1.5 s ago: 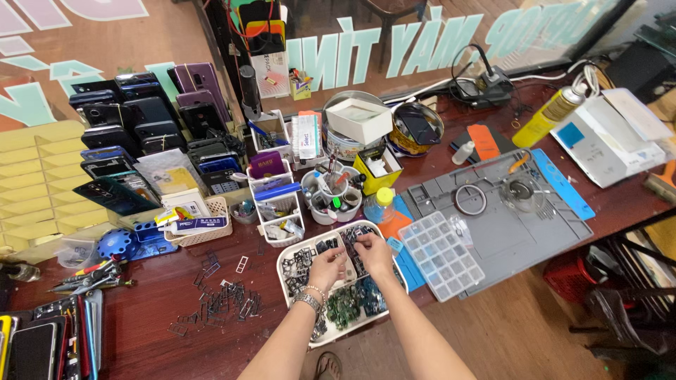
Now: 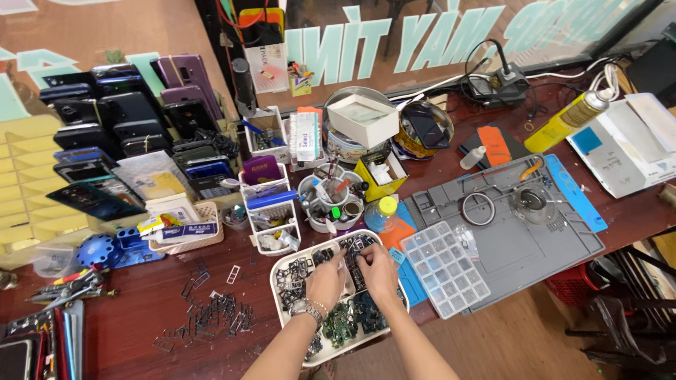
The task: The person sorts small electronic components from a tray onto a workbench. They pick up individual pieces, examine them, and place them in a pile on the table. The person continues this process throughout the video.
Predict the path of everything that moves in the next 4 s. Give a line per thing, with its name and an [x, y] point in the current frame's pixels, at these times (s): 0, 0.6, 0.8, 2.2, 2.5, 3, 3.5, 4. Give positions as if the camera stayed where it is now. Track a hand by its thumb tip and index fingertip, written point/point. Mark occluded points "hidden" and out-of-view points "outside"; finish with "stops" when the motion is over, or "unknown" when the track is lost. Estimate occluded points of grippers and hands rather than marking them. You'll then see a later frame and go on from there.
small dark blue SIM tray: hidden hidden hidden hidden hidden hidden [214, 275] [293, 274]
left hand: [340, 271]/[343, 252] [346, 273]/[346, 252] [349, 280]/[350, 258] [216, 289]/[215, 286] [186, 289]/[178, 287] [190, 289]/[185, 289] [209, 280]/[211, 274] [290, 283]/[292, 277]
right hand: [359, 258]/[365, 255] [358, 261]/[359, 251] [362, 259]/[358, 244] [240, 287]/[243, 280] [207, 284]/[206, 277] [200, 289]/[198, 278] [218, 280]/[223, 274] [292, 280]/[293, 274]

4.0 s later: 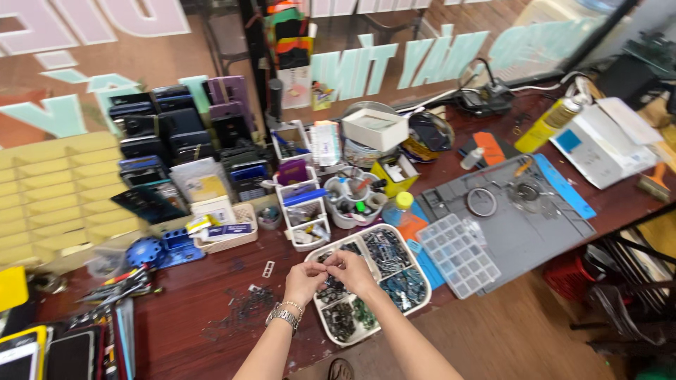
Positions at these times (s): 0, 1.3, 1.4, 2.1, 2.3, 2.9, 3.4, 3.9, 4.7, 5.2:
small dark blue SIM tray: [326, 266] [376, 264] [375, 263] hidden hidden hidden hidden hidden hidden hidden
small black SIM tray: hidden hidden hidden hidden hidden hidden hidden hidden [268, 266] [318, 259]
left hand: [324, 275]/[325, 270] [366, 265]/[371, 262] [367, 265]/[371, 262] [366, 264]/[367, 262] [342, 266]/[343, 264] [255, 284]/[255, 280] [236, 266]/[233, 255] [232, 274]/[225, 269] [262, 262]/[266, 259] [315, 258]/[317, 255]
right hand: [328, 269]/[327, 264] [379, 267]/[383, 263] [378, 266]/[381, 264] [377, 257]/[381, 251] [349, 262]/[352, 258] [280, 282]/[284, 278] [262, 270]/[266, 255] [242, 268]/[244, 257] [271, 265]/[274, 262] [323, 261]/[321, 258]

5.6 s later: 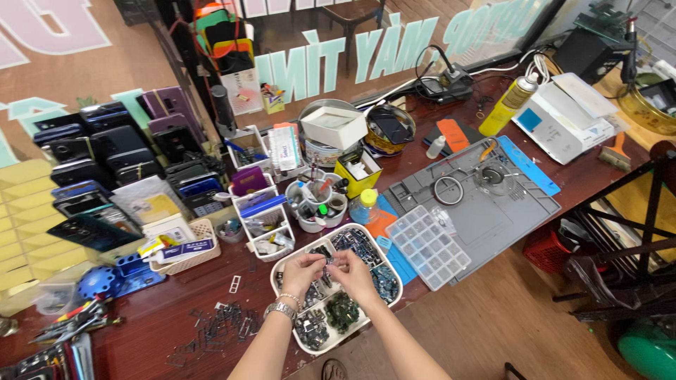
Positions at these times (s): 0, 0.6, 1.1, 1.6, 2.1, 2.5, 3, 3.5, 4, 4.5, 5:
small black SIM tray: [328, 261] [355, 249] hidden hidden hidden hidden hidden hidden hidden hidden hidden
small black SIM tray: hidden hidden hidden hidden hidden hidden [224, 307] [230, 308] [247, 295] [300, 274] [360, 252]
left hand: [323, 261]/[325, 258] [349, 260]/[348, 254] [345, 264]/[345, 258] [298, 272]/[298, 268] [198, 320]/[198, 318] [211, 331]/[203, 330] [212, 327]/[208, 325] [222, 316]/[222, 314] [240, 303]/[244, 295] [296, 278]/[296, 275] [349, 268]/[351, 258]
right hand: [329, 269]/[333, 259] [361, 253]/[363, 243] [356, 251]/[353, 240] [300, 268]/[300, 261] [236, 312]/[237, 306] [215, 326]/[211, 306] [229, 307]/[235, 301] [235, 308]/[237, 304] [250, 297]/[250, 289] [305, 280]/[302, 276] [366, 251]/[369, 244]

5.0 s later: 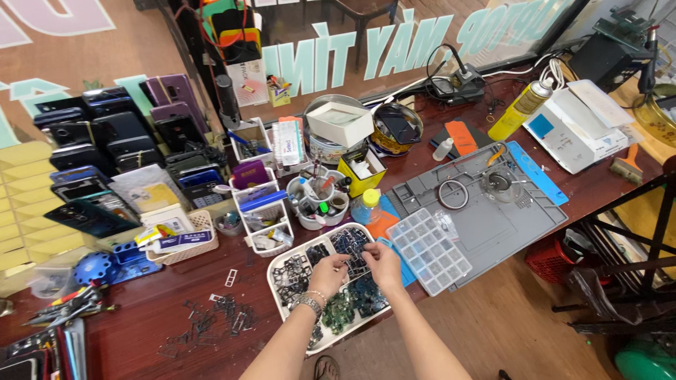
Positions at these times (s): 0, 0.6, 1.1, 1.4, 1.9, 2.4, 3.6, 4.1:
left hand: [345, 269]/[347, 260] [357, 270]/[356, 257] [318, 260]/[321, 255] [264, 278]/[269, 273] [199, 303]/[198, 299] [184, 304]/[186, 298] [186, 308]/[176, 304] [206, 294]/[207, 287]
right hand: [364, 253]/[366, 247] [365, 258]/[368, 250] [324, 260]/[328, 259] [278, 278]/[280, 275] [239, 297]/[242, 292] [206, 301]/[210, 294] [215, 294]/[215, 286] [213, 298]/[212, 292]

